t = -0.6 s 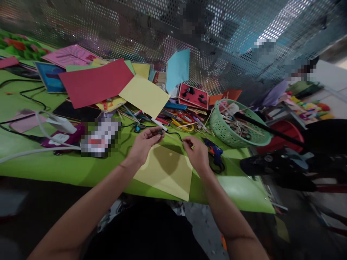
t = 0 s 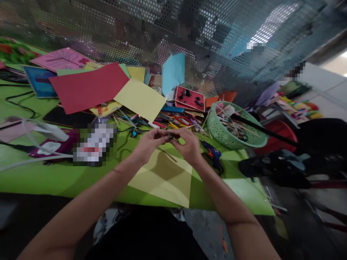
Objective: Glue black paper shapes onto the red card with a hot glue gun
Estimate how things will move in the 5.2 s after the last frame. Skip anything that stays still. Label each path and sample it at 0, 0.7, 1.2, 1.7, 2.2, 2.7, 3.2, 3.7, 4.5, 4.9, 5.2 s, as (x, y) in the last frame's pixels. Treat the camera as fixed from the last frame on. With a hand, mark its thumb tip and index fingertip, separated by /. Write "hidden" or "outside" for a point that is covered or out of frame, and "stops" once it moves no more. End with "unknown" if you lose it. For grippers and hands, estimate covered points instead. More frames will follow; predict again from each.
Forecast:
small round black piece: (169, 136) (169, 141) (173, 141) stops
left hand: (174, 137)/(170, 134) (174, 144)/(169, 142) (176, 143)/(172, 141) (176, 144)/(171, 142) (175, 142)/(170, 141) (175, 141)/(172, 139) (176, 143)/(172, 142) (176, 146)/(171, 143) (174, 142)/(170, 141) stops
right hand: (173, 139)/(170, 133) (172, 145)/(169, 140) (172, 144)/(170, 139) (172, 145)/(169, 140) (173, 145)/(169, 140) (173, 143)/(172, 138) stops

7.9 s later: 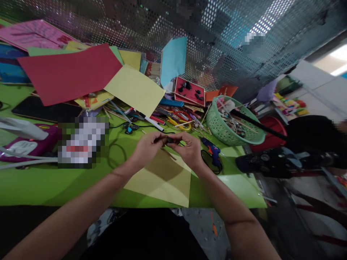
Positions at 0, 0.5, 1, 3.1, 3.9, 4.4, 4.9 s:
thin wooden stick: (161, 148) (161, 148) (161, 148) (161, 148) (161, 148) (157, 144) (164, 138)
small round black piece: (169, 139) (169, 139) (168, 139) (169, 141) (173, 134) (164, 144) (163, 143)
left hand: (167, 140)/(170, 141) (171, 139)/(171, 140) (170, 139)/(172, 139) (111, 210)/(119, 192) (160, 132)/(161, 135) (150, 124)/(144, 130) (163, 133)/(159, 139)
right hand: (168, 144)/(168, 137) (168, 143)/(168, 137) (168, 143)/(169, 137) (166, 146)/(167, 138) (171, 139)/(169, 132) (167, 149)/(168, 151) (167, 144)/(169, 147)

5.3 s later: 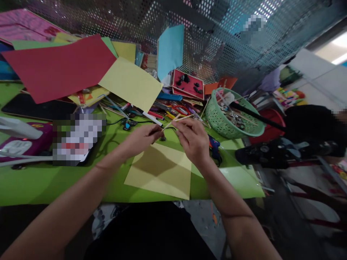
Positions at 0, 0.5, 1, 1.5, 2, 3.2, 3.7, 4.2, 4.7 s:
thin wooden stick: (168, 126) (165, 146) (163, 146) (165, 146) (169, 145) hidden hidden hidden hidden
left hand: (164, 133)/(163, 139) (145, 131)/(143, 134) (141, 136)/(142, 138) (143, 138)/(143, 139) (143, 138)/(142, 138) (146, 139)/(144, 140) (150, 136)/(150, 137) (156, 141)/(159, 140) (159, 147)/(156, 145)
right hand: (179, 131)/(171, 125) (178, 149)/(173, 148) (175, 150)/(170, 149) (175, 149)/(171, 148) (185, 147)/(184, 147) unknown

